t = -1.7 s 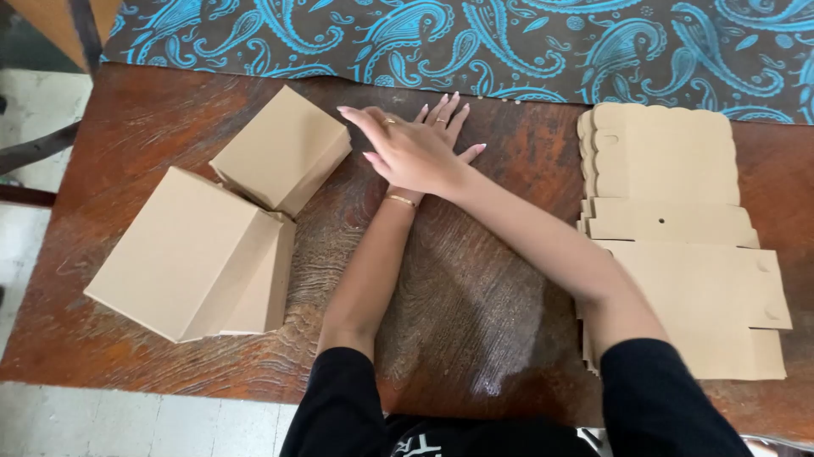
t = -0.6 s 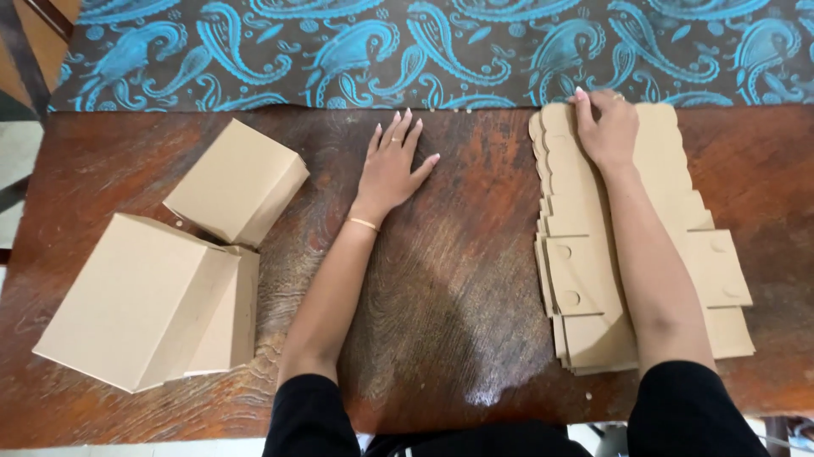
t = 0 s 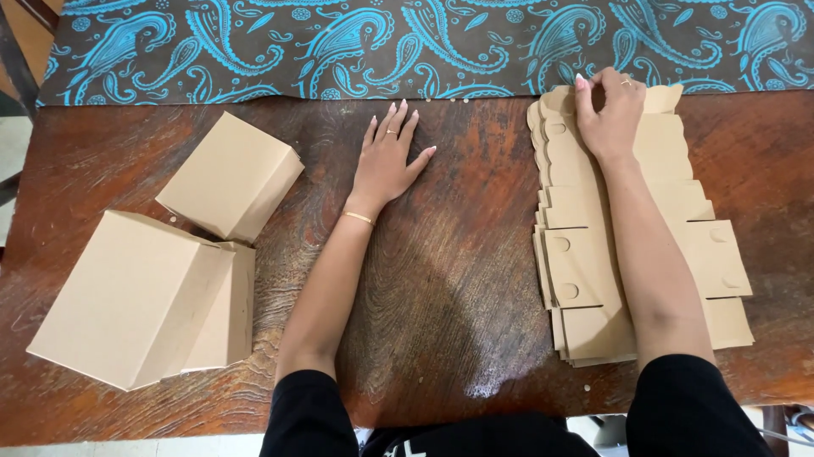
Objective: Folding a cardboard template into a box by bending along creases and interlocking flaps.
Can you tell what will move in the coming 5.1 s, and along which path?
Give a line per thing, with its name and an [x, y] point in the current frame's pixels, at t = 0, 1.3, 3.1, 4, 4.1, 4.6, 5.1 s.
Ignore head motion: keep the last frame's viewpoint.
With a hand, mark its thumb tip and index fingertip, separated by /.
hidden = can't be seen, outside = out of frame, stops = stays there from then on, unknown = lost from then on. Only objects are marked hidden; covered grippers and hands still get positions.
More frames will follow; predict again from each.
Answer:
scalloped cardboard box template: [636, 218] [634, 215] hidden hidden hidden [514, 198] [455, 214]
left hand: [432, 149]/[415, 113] [431, 150]/[414, 113] [551, 290]/[570, 234] [553, 279]/[571, 236] [548, 240]/[566, 215] [414, 219]/[409, 194] [384, 228]/[365, 209]
right hand: [582, 78]/[589, 92] [621, 48]/[646, 90] unknown

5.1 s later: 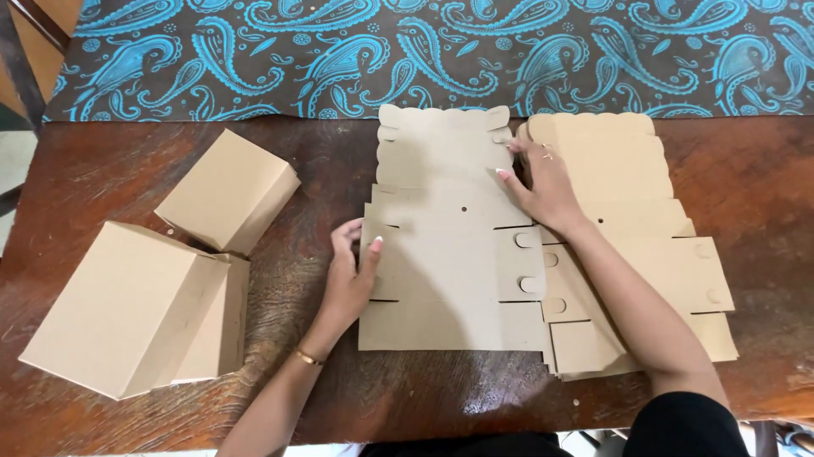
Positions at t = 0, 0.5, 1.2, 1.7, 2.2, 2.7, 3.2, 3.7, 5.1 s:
scalloped cardboard box template: [448, 226] [449, 229] [449, 230] [449, 230] [449, 231] [455, 227] [457, 216] [445, 257] [440, 280]
left hand: [379, 239]/[361, 220] [399, 262]/[357, 221] [398, 264]/[363, 223] [402, 265]/[363, 220] [398, 269]/[364, 214] [386, 264]/[375, 223] [379, 254]/[344, 209] [364, 258]/[360, 244] [371, 258]/[371, 260]
right hand: [500, 173]/[511, 144] [496, 180]/[500, 153] [493, 185]/[493, 160] [494, 185]/[492, 161] [494, 182]/[498, 155] [504, 121]/[515, 106] [513, 124]/[509, 107] [505, 175]/[481, 182] [539, 173]/[514, 177]

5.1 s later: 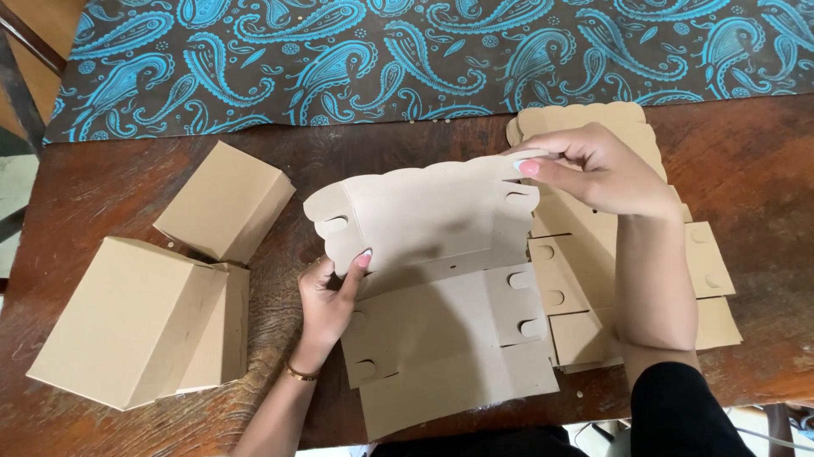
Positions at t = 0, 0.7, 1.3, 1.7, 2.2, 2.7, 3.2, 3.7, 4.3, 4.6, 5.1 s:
right hand: [526, 166]/[501, 170] [538, 164]/[512, 166] [545, 164]/[534, 167] [548, 163]/[534, 159] [546, 163]/[537, 159] [541, 165]/[534, 162] [542, 166]/[538, 160] [539, 165]/[534, 165] [540, 167]/[535, 173] [538, 166]/[538, 178] [523, 176]/[531, 173]

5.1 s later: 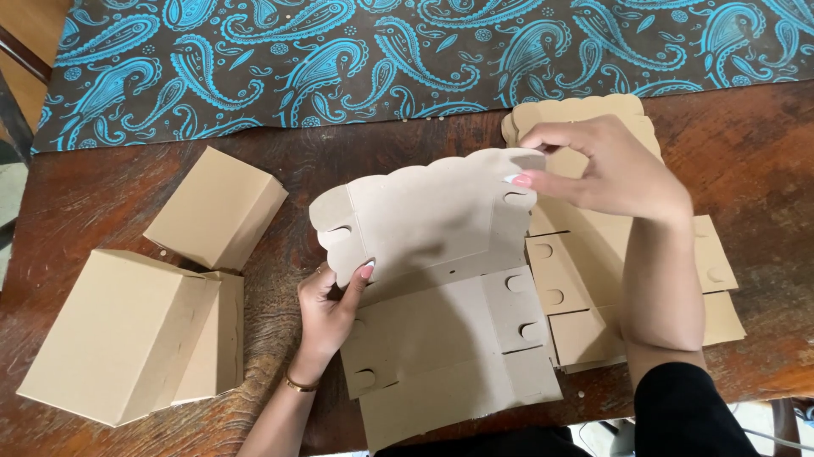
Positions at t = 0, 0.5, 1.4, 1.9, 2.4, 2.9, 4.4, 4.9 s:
scalloped cardboard box template: [434, 281] [443, 263] [422, 221] [422, 221] [424, 220] [425, 219] [445, 216] [444, 218]
left hand: [368, 269]/[369, 264] [399, 283]/[363, 220] [433, 321]/[408, 250] [433, 319]/[410, 249] [432, 319]/[410, 249] [435, 323]/[416, 254] [469, 353]/[473, 300] [466, 354]/[467, 289]
right hand: [517, 173]/[526, 170] [488, 124]/[487, 124] [429, 195]/[439, 144] [421, 198]/[437, 141] [420, 182]/[446, 135] [424, 179]/[453, 132] [491, 144]/[479, 120] [515, 97]/[500, 103]

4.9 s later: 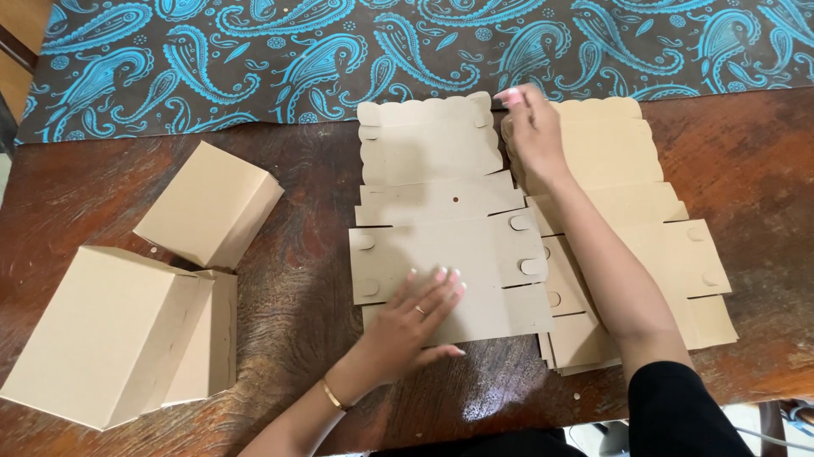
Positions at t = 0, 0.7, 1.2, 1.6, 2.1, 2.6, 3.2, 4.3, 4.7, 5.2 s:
left hand: [462, 354]/[464, 289] [442, 336]/[431, 267] stops
right hand: [514, 96]/[499, 102] [524, 96]/[506, 102] [489, 114]/[492, 88] [494, 127]/[496, 77] [487, 131]/[482, 119] [479, 139]/[472, 98] [449, 130]/[447, 79] [445, 141]/[446, 134] [446, 142]/[446, 137] [412, 166]/[412, 131]

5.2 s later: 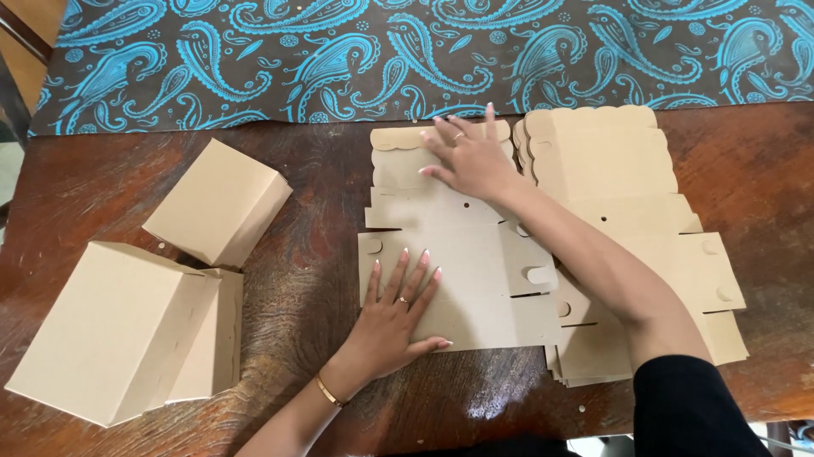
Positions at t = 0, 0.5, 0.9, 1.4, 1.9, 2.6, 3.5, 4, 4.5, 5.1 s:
scalloped cardboard box template: [452, 227] [452, 228] [452, 227] [452, 226] [451, 225] [444, 248] stops
left hand: [448, 342]/[439, 273] [448, 341]/[439, 273] [449, 340]/[439, 272] [448, 339]/[438, 272] [447, 337]/[437, 271] [443, 329]/[432, 266] [427, 309]/[428, 266] [427, 309]/[428, 266] [441, 339]/[435, 274] [445, 337]/[445, 294]
right hand: [423, 172]/[423, 136] [414, 185]/[417, 133] [448, 163]/[455, 124] [454, 136]/[454, 122] [461, 131]/[461, 114] [464, 206]/[444, 193] [444, 218]/[438, 195] [438, 233]/[435, 185] [438, 239]/[437, 187] [449, 222]/[441, 188]

